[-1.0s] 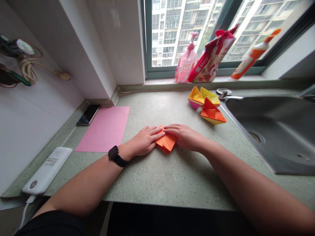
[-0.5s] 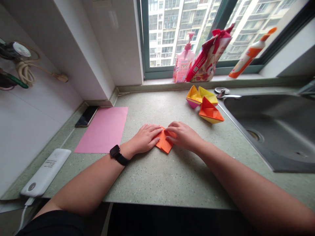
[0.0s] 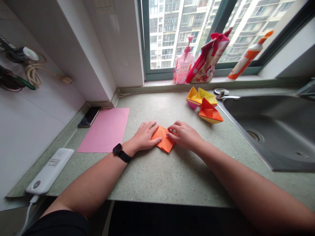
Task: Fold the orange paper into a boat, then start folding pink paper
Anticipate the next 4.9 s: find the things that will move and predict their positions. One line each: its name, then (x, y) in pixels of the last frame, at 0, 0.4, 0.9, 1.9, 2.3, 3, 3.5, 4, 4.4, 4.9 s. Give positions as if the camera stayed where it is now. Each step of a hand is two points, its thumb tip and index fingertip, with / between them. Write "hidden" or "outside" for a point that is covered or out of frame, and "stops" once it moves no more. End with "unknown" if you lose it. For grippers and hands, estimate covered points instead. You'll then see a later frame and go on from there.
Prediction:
left hand: (161, 139)/(159, 126) (162, 140)/(163, 128) (163, 141)/(167, 131) (163, 138)/(170, 132) (159, 137)/(171, 133) (156, 139)/(162, 135) (157, 147)/(163, 134) (157, 152)/(161, 140) (156, 143)/(160, 139) (157, 143)/(159, 138)
right hand: (168, 134)/(168, 133) (172, 134)/(169, 132) (173, 134)/(175, 133) (172, 133)/(175, 133) (172, 131)/(174, 132) (165, 136)/(163, 137) (167, 146)/(163, 136) (166, 150)/(163, 137) (169, 145)/(161, 140) (168, 142)/(162, 139)

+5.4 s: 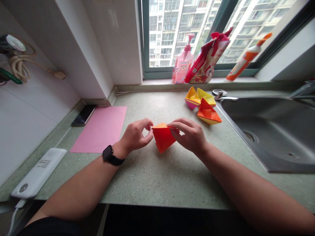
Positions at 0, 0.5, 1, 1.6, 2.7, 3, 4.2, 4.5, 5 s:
left hand: (151, 131)/(152, 129) (150, 128)/(149, 128) (149, 127)/(148, 129) (149, 126)/(150, 126) (149, 125)/(151, 128) (149, 123)/(150, 127) (154, 123)/(149, 128) (151, 123)/(147, 128) (161, 144)/(169, 133)
right hand: (172, 127)/(167, 129) (173, 130)/(166, 131) (171, 132)/(165, 133) (172, 130)/(167, 132) (173, 128)/(167, 130) (173, 131)/(166, 132) (179, 127)/(169, 126) (170, 127)/(168, 123) (169, 133)/(167, 129)

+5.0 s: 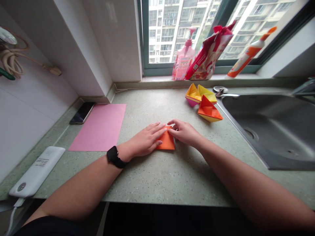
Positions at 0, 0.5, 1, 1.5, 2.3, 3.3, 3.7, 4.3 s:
left hand: (161, 142)/(169, 131) (164, 146)/(167, 133) (163, 146)/(169, 135) (149, 137)/(150, 126) (161, 155)/(168, 139) (144, 158)/(153, 151) (164, 141)/(169, 130) (164, 143)/(163, 128)
right hand: (169, 131)/(167, 127) (170, 134)/(168, 132) (169, 145)/(171, 136) (168, 146)/(169, 134) (168, 145)/(170, 135) (169, 148)/(168, 133) (169, 147)/(169, 133) (169, 128)/(168, 129)

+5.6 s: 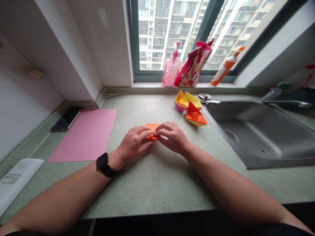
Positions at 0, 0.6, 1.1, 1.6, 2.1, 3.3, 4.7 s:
folded orange paper: (153, 132) (151, 130) (150, 132) (151, 135) (152, 140) (154, 154) (155, 160)
left hand: (151, 142)/(155, 133) (149, 137)/(150, 139) (151, 141)/(149, 139) (148, 137)/(150, 139) (147, 144)/(153, 141) (148, 153)/(147, 158) (148, 157)/(150, 152)
right hand: (156, 135)/(155, 137) (157, 135)/(154, 135) (158, 133)/(155, 135) (155, 142)/(151, 135) (157, 142)/(149, 142) (160, 149)/(161, 152) (158, 147)/(162, 153)

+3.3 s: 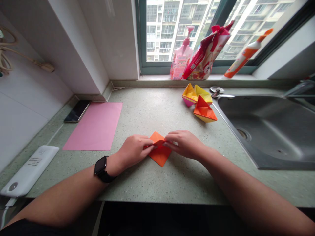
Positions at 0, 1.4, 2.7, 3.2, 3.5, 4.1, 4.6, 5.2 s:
left hand: (153, 146)/(152, 151) (153, 150)/(155, 146) (165, 177)/(162, 150) (165, 177)/(162, 151) (166, 176)/(163, 151) (170, 172)/(169, 149) (163, 163)/(162, 154) (152, 162)/(160, 153)
right hand: (165, 143)/(166, 146) (163, 141)/(167, 147) (163, 141)/(166, 147) (170, 146)/(175, 148) (175, 149)/(177, 149) (173, 148)/(177, 149) (172, 148)/(177, 148) (165, 153)/(159, 153)

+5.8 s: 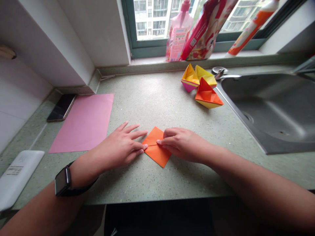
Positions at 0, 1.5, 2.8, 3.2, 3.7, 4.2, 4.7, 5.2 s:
folded orange paper: (158, 146) (159, 147) (158, 136) (155, 136) (157, 136) (159, 137) (159, 135) (157, 139)
left hand: (141, 151)/(146, 151) (152, 145)/(160, 140) (152, 141)/(158, 133) (147, 145)/(155, 130) (148, 146)/(155, 129) (146, 146)/(154, 128) (147, 146)/(152, 130) (150, 140)/(152, 118)
right hand: (162, 145)/(159, 147) (166, 149)/(160, 149) (163, 143)/(157, 140) (162, 145)/(155, 140) (155, 151)/(148, 145) (172, 127)/(172, 130) (168, 129)/(165, 126) (169, 130)/(169, 131)

